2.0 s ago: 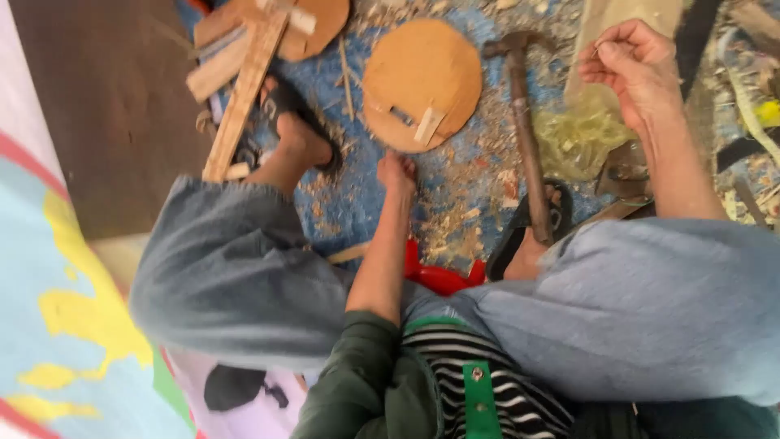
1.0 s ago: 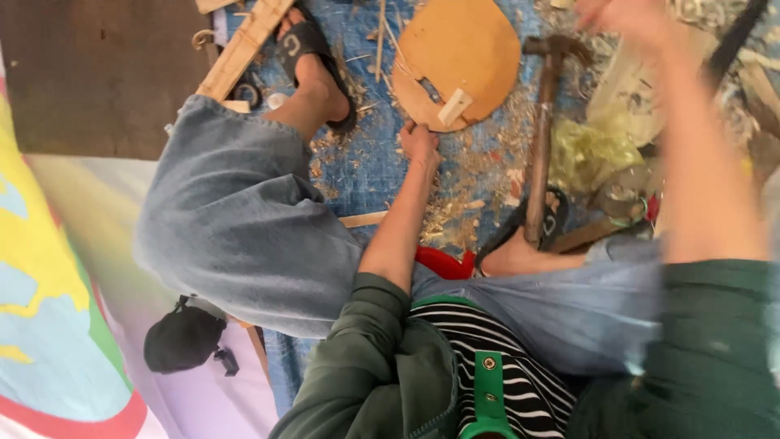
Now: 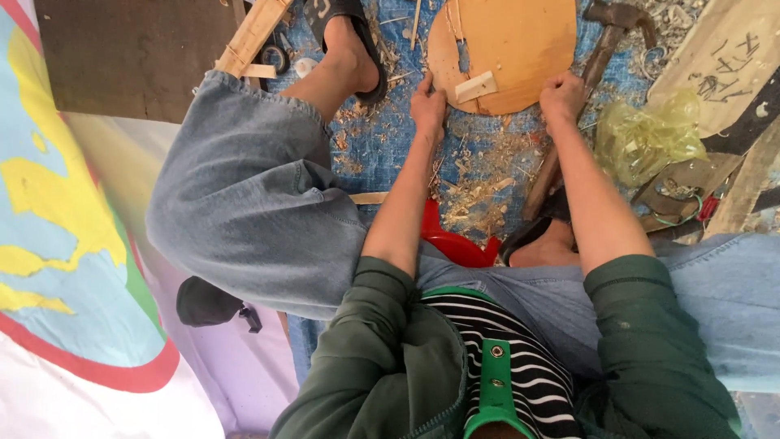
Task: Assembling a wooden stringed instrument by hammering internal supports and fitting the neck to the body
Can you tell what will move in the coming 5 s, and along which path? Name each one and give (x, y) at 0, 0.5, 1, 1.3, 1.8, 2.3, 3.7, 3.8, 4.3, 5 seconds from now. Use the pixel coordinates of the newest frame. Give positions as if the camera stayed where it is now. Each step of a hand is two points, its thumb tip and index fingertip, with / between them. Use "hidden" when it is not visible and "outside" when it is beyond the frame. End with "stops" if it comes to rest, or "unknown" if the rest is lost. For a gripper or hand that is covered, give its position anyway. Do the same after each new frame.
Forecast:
claw hammer with wooden handle: (581, 95) (581, 95) (581, 95) (581, 95) (573, 106) (608, 113) (532, 145) (535, 154) (536, 156) (529, 150)
left hand: (438, 93)/(428, 73) (439, 101)/(435, 93) (479, 103)/(480, 101) (461, 97)/(464, 93) (460, 100)/(458, 98) stops
right hand: (558, 94)/(546, 91) (555, 89)/(549, 88) (486, 97)/(484, 98) (496, 83)/(496, 83) (566, 94)/(595, 88) (595, 71)/(612, 64) (488, 117)/(510, 129) (487, 125)/(508, 129) (496, 128)/(514, 122) (489, 120)/(500, 122)

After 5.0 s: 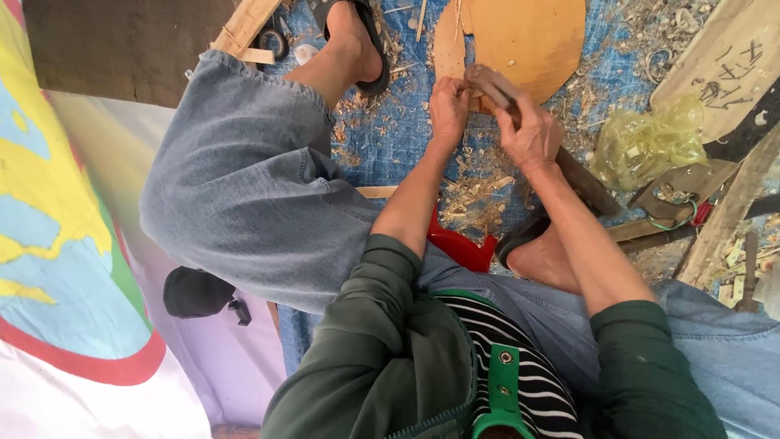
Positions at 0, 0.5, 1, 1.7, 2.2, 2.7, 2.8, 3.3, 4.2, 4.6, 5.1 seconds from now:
left hand: (466, 90)/(468, 90) (467, 90)/(467, 89) (466, 87)/(467, 87) (456, 93)/(454, 80) (461, 89)/(466, 84) (464, 80)/(468, 88) (462, 86)/(467, 85) (462, 118)/(463, 86) (462, 111)/(471, 88) (461, 109)/(468, 82) (462, 114)/(466, 80)

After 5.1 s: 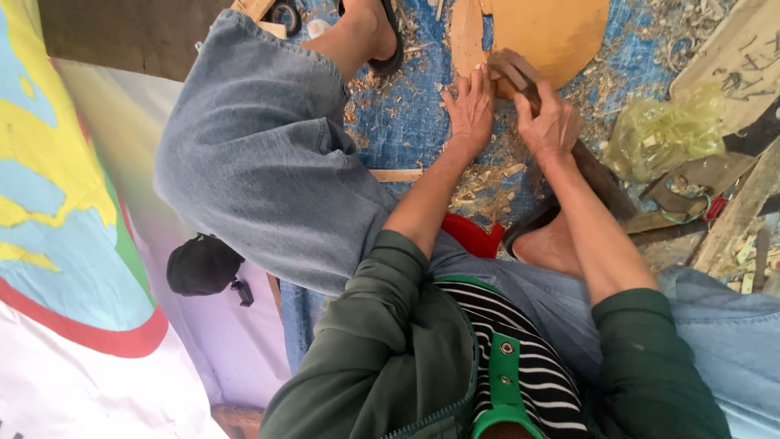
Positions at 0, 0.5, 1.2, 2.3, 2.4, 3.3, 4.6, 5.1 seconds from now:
claw hammer with wooden handle: (559, 129) (562, 135) (566, 143) (615, 128) (617, 128) (643, 111) (561, 111) (564, 100)
left hand: (477, 102)/(484, 67) (475, 103)/(483, 62) (476, 101)/(484, 62) (490, 60)/(485, 66) (493, 55)/(489, 63) (490, 29)/(485, 38) (482, 100)/(481, 59) (475, 102)/(474, 59)
right hand: (518, 95)/(534, 89) (519, 94)/(534, 96) (519, 99)/(537, 95) (585, 92)/(591, 111) (588, 93)/(595, 113) (614, 80)/(617, 102) (520, 90)/(533, 83) (519, 87)/(534, 84)

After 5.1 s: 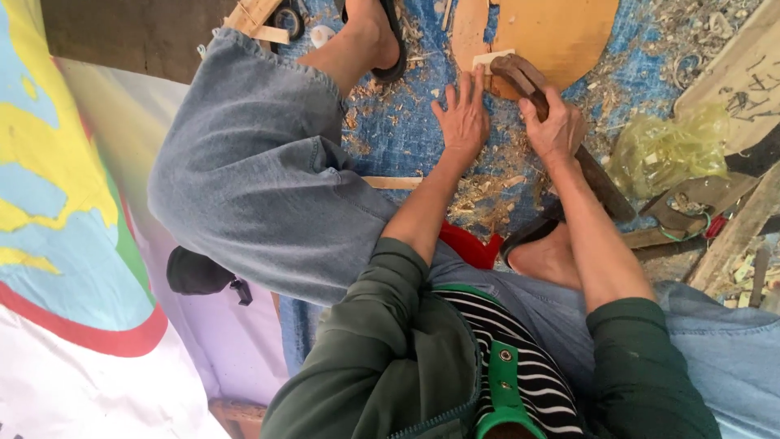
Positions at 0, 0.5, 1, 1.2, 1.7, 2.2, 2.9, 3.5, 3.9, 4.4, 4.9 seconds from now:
round wooden instrument panel with slot and brace: (534, 29) (535, 28) (536, 27) (546, 28) (528, 16) (562, 78) (541, 111) (557, 31) (535, 31) (532, 26) (531, 25)
claw hammer with wooden handle: (562, 133) (558, 129) (628, 117) (630, 159) (714, 272) (714, 272) (714, 272) (714, 272) (714, 272) (611, 169) (546, 162)
left hand: (478, 110)/(478, 68) (477, 108)/(478, 66) (478, 62)/(457, 64) (492, 51)/(485, 56) (498, 14)/(475, 29) (551, 3)/outside (563, 37)/(532, 2) (524, 13)/outside (474, 64)/(453, 37) (476, 113)/(475, 70) (459, 104)/(463, 69)
right hand: (522, 100)/(538, 96) (516, 95)/(531, 92) (619, 76)/(625, 81) (646, 97)/(641, 116) (547, 71)/(594, 21) (616, 38)/(613, 37) (627, 60)/(628, 49) (561, 58)/(547, 57) (603, 88)/(643, 75) (607, 110)/(629, 88) (522, 100)/(536, 85)

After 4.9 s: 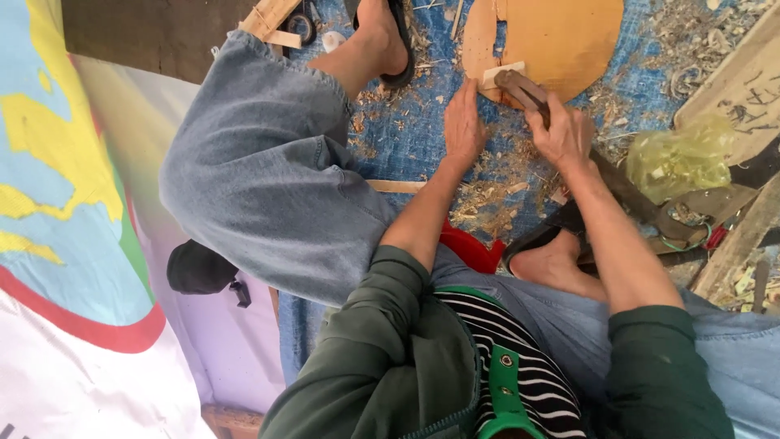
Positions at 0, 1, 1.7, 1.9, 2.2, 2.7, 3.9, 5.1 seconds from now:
round wooden instrument panel with slot and brace: (542, 37) (542, 40) (551, 46) (549, 46) (549, 46) (547, 43) (559, 46) (613, 123)
claw hammer with wooden handle: (583, 146) (593, 117) (603, 126) (600, 126) (597, 127) (584, 138) (625, 155) (650, 216)
left hand: (469, 111)/(474, 78) (478, 76)/(455, 62) (503, 72)/(494, 70) (501, 74)/(494, 70) (500, 71)/(490, 71) (490, 106)/(515, 70) (510, 59)/(496, 63) (634, 91)/(586, 23)
right hand: (532, 108)/(546, 94) (582, 96)/(589, 111) (591, 97)/(593, 120) (588, 98)/(589, 118) (584, 99)/(588, 121) (559, 109)/(573, 117) (652, 94)/(634, 107) (634, 93)/(648, 86)

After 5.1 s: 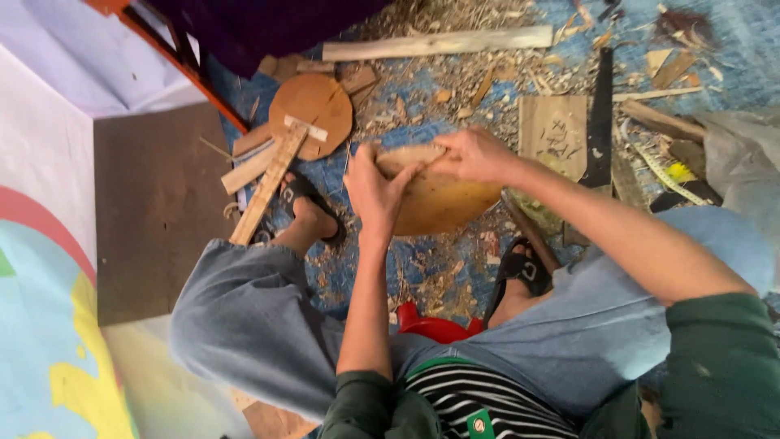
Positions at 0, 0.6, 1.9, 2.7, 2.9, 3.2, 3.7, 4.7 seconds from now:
round wooden instrument panel with slot and brace: (433, 189) (424, 171) (409, 177) (412, 173) (412, 172) (411, 171) (419, 180) (413, 171)
left hand: (424, 171)/(381, 157) (387, 185)/(357, 158) (375, 182)/(347, 172) (356, 183)/(341, 163) (355, 183)/(343, 163) (355, 184)/(342, 164) (366, 183)/(355, 166) (325, 174)/(344, 174)
right hand: (432, 172)/(437, 166) (440, 153)/(447, 129) (434, 163)/(444, 135) (451, 153)/(441, 133) (444, 154)/(433, 122) (443, 153)/(452, 103) (434, 151)/(440, 127) (448, 100)/(440, 103)

